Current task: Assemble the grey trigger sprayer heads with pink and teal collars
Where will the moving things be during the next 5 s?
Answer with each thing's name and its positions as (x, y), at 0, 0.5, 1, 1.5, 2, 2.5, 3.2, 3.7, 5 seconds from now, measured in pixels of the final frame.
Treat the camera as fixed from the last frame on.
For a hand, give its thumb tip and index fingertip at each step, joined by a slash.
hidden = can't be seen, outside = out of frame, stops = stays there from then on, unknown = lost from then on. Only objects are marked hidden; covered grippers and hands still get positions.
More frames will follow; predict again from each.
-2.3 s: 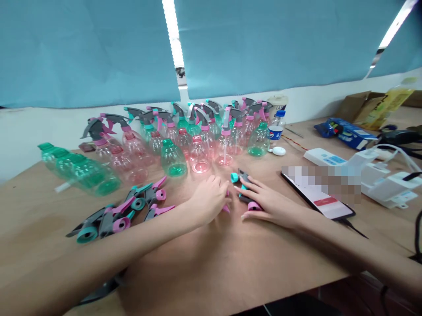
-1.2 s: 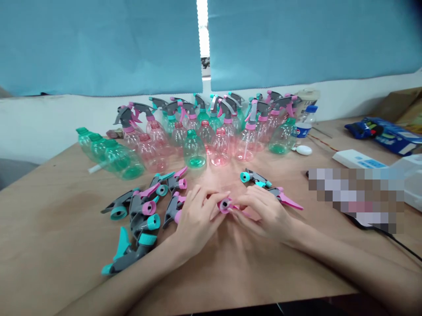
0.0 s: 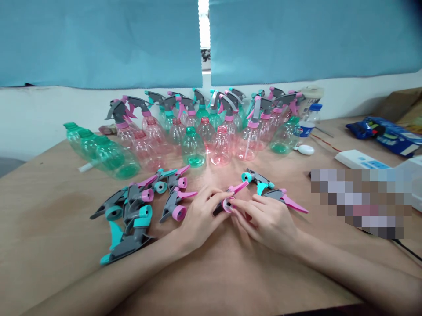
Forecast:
grey trigger sprayer head with pink collar: (227, 201) (226, 200) (227, 202) (229, 203) (230, 205) (225, 198) (219, 191) (221, 191) (230, 206)
small white gasket disc: hidden hidden hidden hidden hidden (239, 205) (237, 210) (240, 215) (239, 208)
left hand: (230, 208)/(234, 197) (230, 209)/(237, 192) (231, 210)/(233, 198) (233, 214)/(236, 205) (233, 216)/(235, 210) (228, 205)/(229, 197) (224, 199)/(222, 190) (224, 199)/(223, 190) (237, 215)/(239, 205)
right hand: (238, 211)/(231, 203) (238, 212)/(230, 206) (236, 213)/(231, 206) (239, 212)/(235, 211) (243, 209)/(237, 214) (247, 201)/(245, 208) (239, 217)/(236, 209) (239, 218)/(243, 215) (242, 207)/(240, 209)

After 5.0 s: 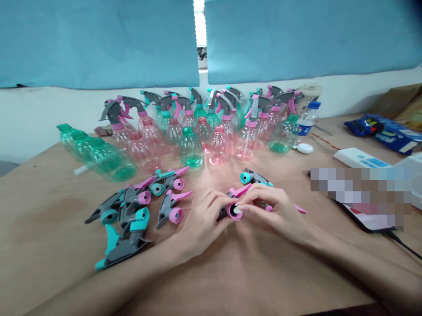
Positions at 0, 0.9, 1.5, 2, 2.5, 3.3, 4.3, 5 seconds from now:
grey trigger sprayer head with pink collar: (229, 207) (231, 203) (233, 204) (234, 208) (242, 212) (192, 245) (122, 278) (144, 262)
small white gasket disc: (237, 210) (235, 207) (235, 209) (236, 211) (226, 219) (205, 236) hidden hidden
left hand: (236, 216)/(238, 206) (231, 213)/(239, 199) (233, 214)/(239, 202) (238, 218)/(240, 203) (241, 221)/(246, 211) (201, 237)/(209, 226) (159, 264)/(163, 242) (190, 230)/(186, 216)
right hand: (241, 209)/(238, 211) (246, 210)/(239, 208) (240, 210)/(235, 208) (244, 216)/(241, 212) (246, 219)/(252, 226) (247, 227)/(255, 233) (236, 233)/(239, 230) (256, 220)/(257, 217)

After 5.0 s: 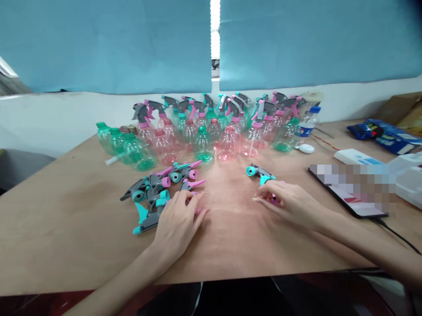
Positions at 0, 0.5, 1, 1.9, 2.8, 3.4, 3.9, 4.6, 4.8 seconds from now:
grey trigger sprayer head with pink collar: (274, 198) (271, 191) (272, 199) (226, 194) (232, 197) (235, 199) (238, 203) stops
left hand: (204, 207)/(201, 197) (257, 192)/(263, 192) (271, 212)/(274, 191) (230, 198)/(232, 190) (233, 200)/(240, 195) (236, 205)/(240, 197) (243, 212)/(245, 196) (243, 210)/(245, 197) (243, 208)/(245, 197)
right hand: (259, 200)/(260, 199) (275, 204)/(272, 191) (277, 193)/(270, 195) (240, 200)/(235, 196) (241, 198)/(237, 197) (241, 199)/(241, 204) (250, 202)/(248, 202) (253, 206)/(247, 203) (253, 208)/(246, 203)

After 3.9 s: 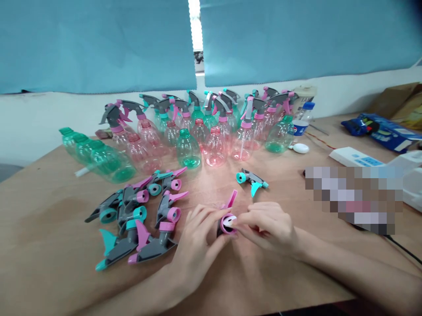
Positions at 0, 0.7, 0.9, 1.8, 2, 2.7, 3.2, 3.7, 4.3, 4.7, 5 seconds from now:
grey trigger sprayer head with pink collar: (153, 248) (153, 248) (153, 248) (153, 248) (153, 248) (153, 248) (153, 248) (153, 248) (153, 248) (153, 248) (146, 277)
grey trigger sprayer head with pink collar: (225, 221) (225, 225) (224, 224) (225, 222) (225, 221) (219, 217) (213, 209) (149, 230) (101, 240) (97, 236) (90, 235)
left hand: (231, 234)/(232, 215) (230, 232)/(232, 216) (230, 231)/(232, 216) (230, 231)/(233, 217) (230, 229)/(232, 213) (227, 224)/(231, 208) (223, 217)/(225, 200) (150, 234)/(148, 216) (92, 254)/(94, 237) (86, 256)/(97, 237) (126, 290)/(139, 275)
right hand: (237, 225)/(234, 226) (241, 228)/(234, 225) (242, 230)/(233, 225) (236, 229)/(232, 230) (234, 226)/(230, 221) (232, 224)/(229, 219) (233, 224)/(226, 220) (234, 225)/(229, 216) (202, 224)/(207, 225) (198, 243)/(200, 226) (151, 314)/(141, 287)

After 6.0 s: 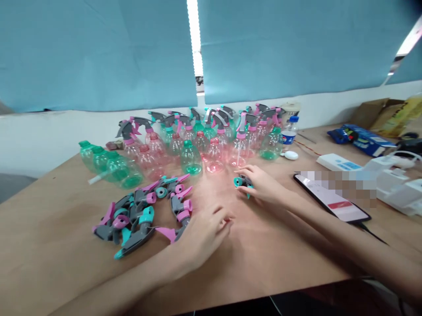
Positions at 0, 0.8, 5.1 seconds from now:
grey trigger sprayer head with pink collar: (178, 232) (189, 212) (178, 203)
grey trigger sprayer head with teal collar: (243, 183) (239, 193) (235, 206)
left hand: (228, 222)/(232, 224) (203, 215)/(195, 200) (197, 224)/(199, 212)
right hand: (239, 188)/(236, 178) (236, 196)/(234, 185) (230, 208)/(225, 198)

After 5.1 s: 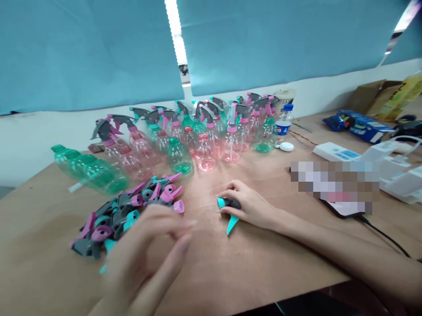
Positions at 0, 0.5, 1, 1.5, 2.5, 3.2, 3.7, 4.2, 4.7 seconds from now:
grey trigger sprayer head with teal collar: (229, 207) (218, 211) (212, 209) (210, 208) (233, 203) (211, 198) (212, 199) (216, 202) (218, 202)
left hand: (179, 240)/(183, 224) (221, 212)/(218, 196) (214, 208)/(211, 194) (213, 209)/(210, 197) (234, 201)/(230, 192) (214, 198)/(211, 188) (216, 200)/(215, 188) (215, 200)/(220, 187) (219, 201)/(223, 188)
right hand: (222, 211)/(217, 200) (221, 211)/(219, 199) (224, 218)/(221, 202) (217, 231)/(213, 206) (330, 199)/(334, 182) (233, 201)/(230, 192) (223, 205)/(217, 198) (222, 208)/(217, 193) (225, 206)/(222, 196)

